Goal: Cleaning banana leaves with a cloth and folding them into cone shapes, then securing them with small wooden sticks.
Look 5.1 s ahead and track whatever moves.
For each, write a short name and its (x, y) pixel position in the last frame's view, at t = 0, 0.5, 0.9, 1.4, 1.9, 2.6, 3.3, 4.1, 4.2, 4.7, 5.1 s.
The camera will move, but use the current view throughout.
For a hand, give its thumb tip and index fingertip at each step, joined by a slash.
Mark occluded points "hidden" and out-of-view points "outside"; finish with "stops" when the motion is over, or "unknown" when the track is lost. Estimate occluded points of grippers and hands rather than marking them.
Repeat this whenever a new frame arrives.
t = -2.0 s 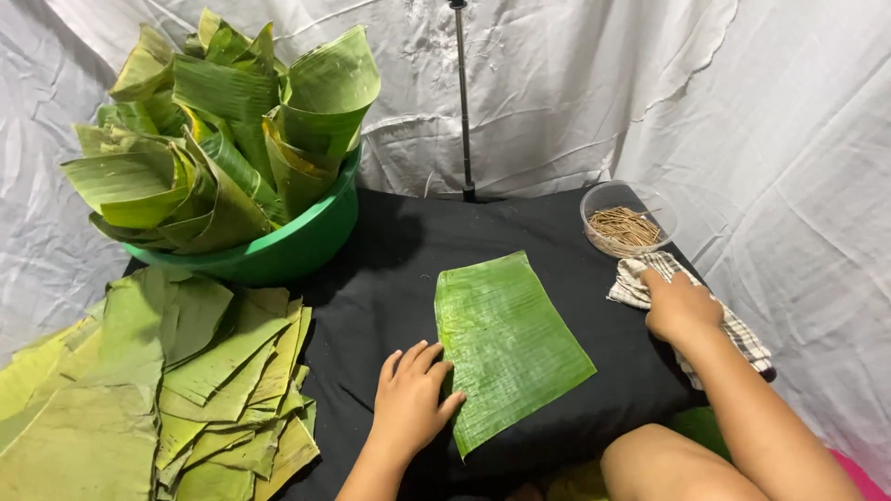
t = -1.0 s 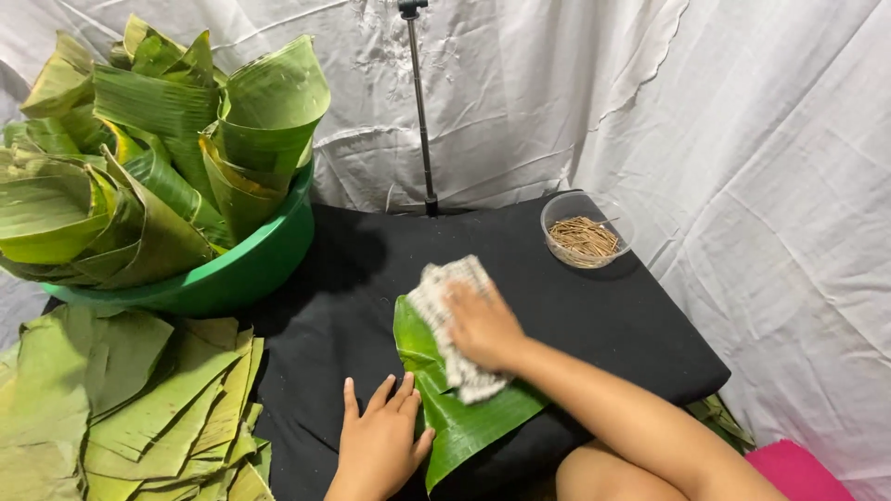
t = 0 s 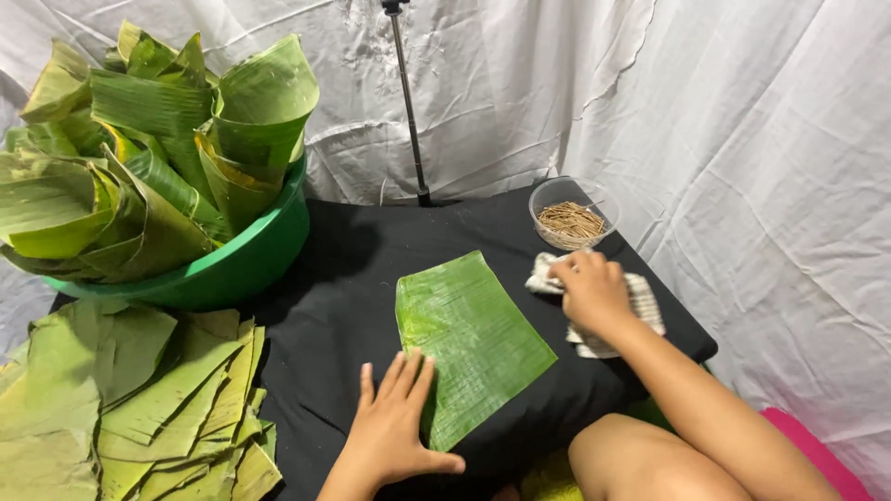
glossy green banana leaf: (468, 342) (459, 319) (457, 301) (452, 332) (456, 340) (453, 346) (447, 357) (455, 352) (455, 351) (461, 343) (452, 340)
left hand: (458, 470)/(427, 361) (413, 397)/(432, 362) (405, 364)/(365, 315) (399, 383)/(397, 344) (388, 388)/(411, 342) (414, 386)/(417, 352) (408, 373)/(386, 341) (396, 397)/(415, 343) (395, 399)/(417, 342) (387, 381)/(395, 337) (440, 401)/(420, 328)
right hand: (572, 289)/(555, 278) (532, 365)/(505, 344) (517, 272)/(499, 263) (525, 310)/(509, 289) (528, 258)/(510, 261) (477, 304)/(475, 300) (483, 319)/(471, 311) (472, 336)/(466, 320) (472, 355)/(463, 326) (477, 336)/(467, 321) (467, 359)/(458, 354)

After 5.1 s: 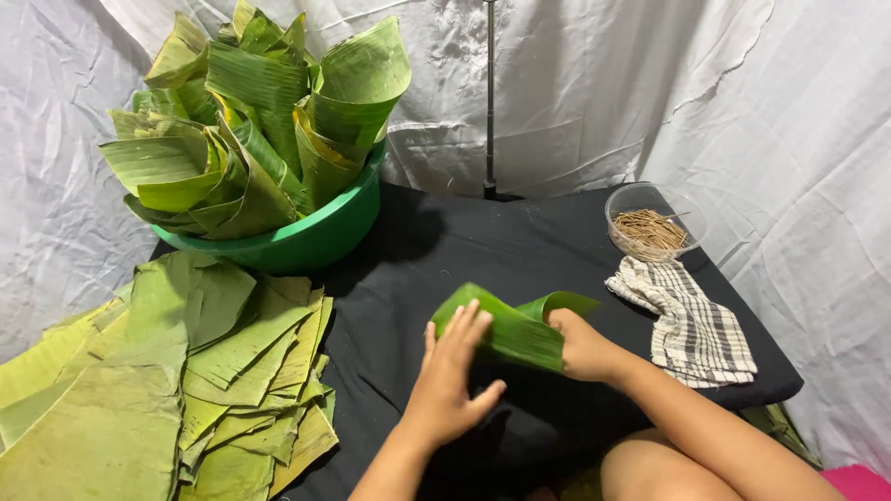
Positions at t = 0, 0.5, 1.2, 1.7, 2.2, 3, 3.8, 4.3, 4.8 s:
glossy green banana leaf: (515, 331) (518, 341) (521, 347) (526, 346) (523, 345) (518, 312) (532, 323) (534, 314) (533, 315)
left hand: (497, 389)/(487, 315) (477, 381)/(470, 322) (465, 380)/(468, 323) (486, 390)/(479, 351) (490, 392)/(489, 388) (459, 342)/(458, 348) (464, 345)/(472, 361) (435, 332)/(467, 356) (470, 353)/(470, 359)
right hand: (527, 352)/(518, 346) (536, 348)/(526, 345) (571, 275)/(529, 318) (552, 339)/(530, 343) (542, 351)/(532, 334) (546, 330)/(529, 324) (574, 330)/(553, 315) (560, 359)/(546, 307) (553, 323)/(547, 314)

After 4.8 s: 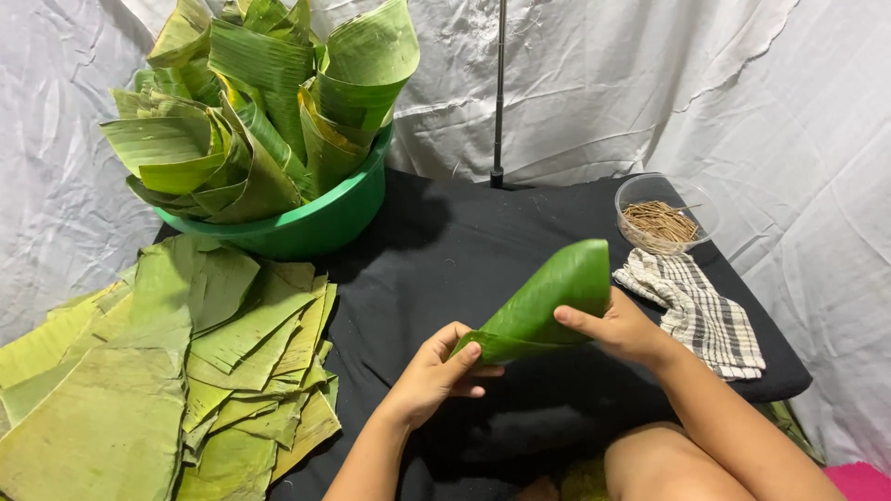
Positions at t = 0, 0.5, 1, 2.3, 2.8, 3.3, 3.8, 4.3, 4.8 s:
glossy green banana leaf: (543, 309) (553, 332) (551, 337) (565, 310) (591, 253) (587, 189) stops
small wooden stick: hidden hidden hidden hidden hidden hidden hidden (652, 236) (614, 232)
left hand: (478, 345)/(478, 352) (487, 369)/(467, 372) (488, 361)/(488, 355) (522, 371)/(532, 372) (536, 291)/(557, 321) (567, 233)/(593, 234) stops
right hand: (563, 317)/(557, 308) (584, 350)/(574, 338) (582, 351)/(579, 343) (585, 357)/(572, 309) (658, 295)/(657, 220) (651, 249)/(648, 246) (650, 249)/(646, 247) (657, 241)/(653, 236) (622, 233)/(620, 230)

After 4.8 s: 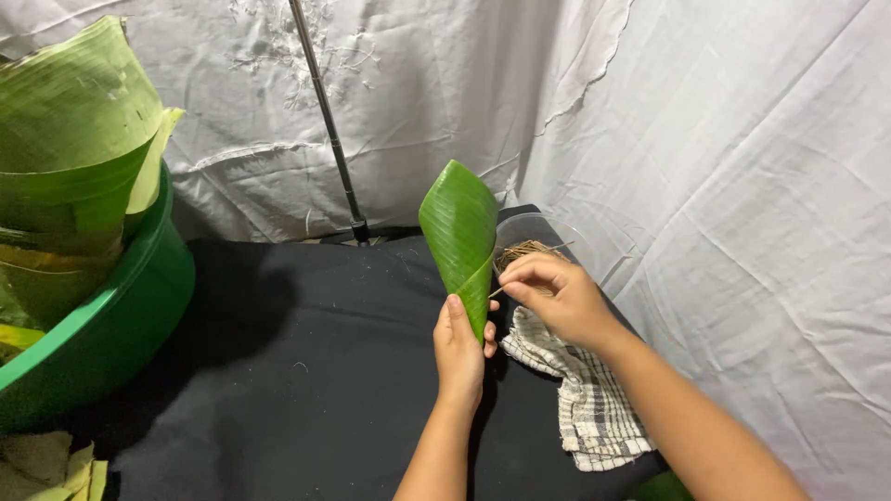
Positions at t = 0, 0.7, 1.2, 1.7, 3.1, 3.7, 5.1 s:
glossy green banana leaf: (462, 239) (466, 243) (454, 241) (458, 298) (460, 301) (478, 306) (485, 306)
small wooden stick: (497, 291) (482, 303) (486, 312) (503, 352) (496, 300) (510, 294) hidden
left hand: (446, 294)/(479, 293) (459, 300)/(486, 299) (445, 301)/(469, 284) (475, 310)/(418, 262) (497, 317)/(475, 302) (504, 318)/(481, 301) (510, 325)/(484, 303)
right hand: (506, 292)/(504, 288) (490, 297)/(490, 298) (497, 309)/(496, 308) (506, 339)/(507, 348) (503, 298)/(504, 299) (516, 294)/(514, 293) (510, 296)/(513, 294)

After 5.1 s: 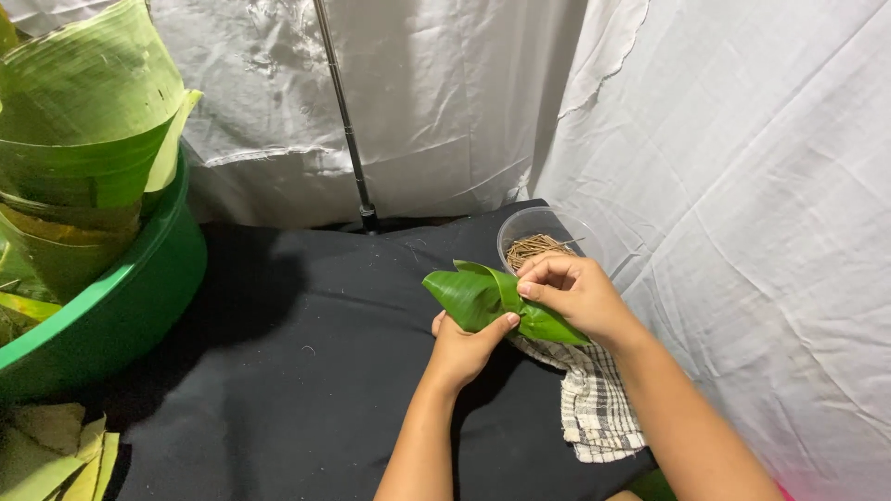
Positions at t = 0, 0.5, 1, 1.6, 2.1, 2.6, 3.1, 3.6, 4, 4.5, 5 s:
glossy green banana leaf: (494, 302) (494, 301) (498, 298) (457, 290) (462, 289) (464, 288) (460, 288) (466, 286) (470, 294) (471, 292) (461, 301)
small wooden stick: hidden hidden (527, 285) (545, 280) hidden hidden hidden hidden hidden hidden hidden
small wooden stick: hidden hidden hidden hidden hidden (529, 260) (487, 288) (493, 285) (496, 288) (496, 296) (487, 329)
left hand: (518, 322)/(493, 300) (523, 320)/(500, 301) (518, 317)/(494, 296) (477, 300)/(457, 295) (479, 299)/(458, 294) (480, 298)/(458, 292) (489, 303)/(463, 292) (496, 303)/(462, 281) (498, 317)/(475, 289) (512, 315)/(476, 291) (434, 290)/(430, 279)
right hand: (520, 293)/(523, 291) (526, 292)/(528, 293) (531, 278)/(532, 278) (557, 282)/(553, 281) (547, 280)/(544, 275) (534, 251)/(538, 231) (497, 287)/(491, 281) (501, 281)/(501, 282) (503, 285)/(504, 288) (507, 293)/(493, 261) (502, 369)/(496, 291)

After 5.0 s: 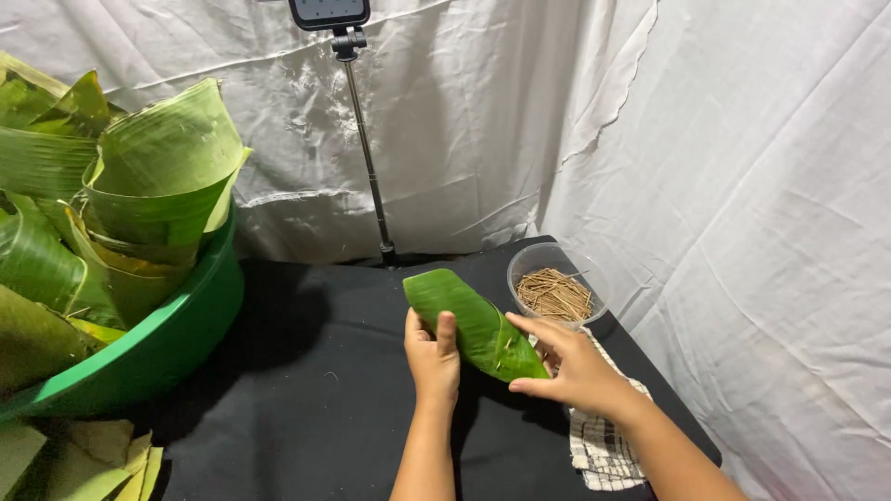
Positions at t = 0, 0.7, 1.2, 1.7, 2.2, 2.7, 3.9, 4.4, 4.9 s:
glossy green banana leaf: (475, 326) (450, 316) (439, 319) (445, 322) (458, 316) (469, 319) (537, 339) (526, 329) (322, 235)
small wooden stick: (500, 352) (481, 351) hidden hidden hidden hidden hidden hidden hidden
left hand: (450, 314)/(445, 305) (457, 321)/(414, 308) (446, 321)/(454, 313) (456, 318)/(410, 317) (486, 339)/(453, 307) (495, 337)/(445, 309) (531, 372)/(497, 306) (454, 317)/(433, 309) (292, 273)/(258, 248)
right hand: (514, 391)/(508, 316) (509, 391)/(516, 326) (516, 373)/(505, 334) (509, 381)/(501, 351) (506, 384)/(501, 343) (504, 388)/(509, 334) (577, 333)/(564, 307) (577, 319)/(566, 295) (392, 252)/(395, 280)

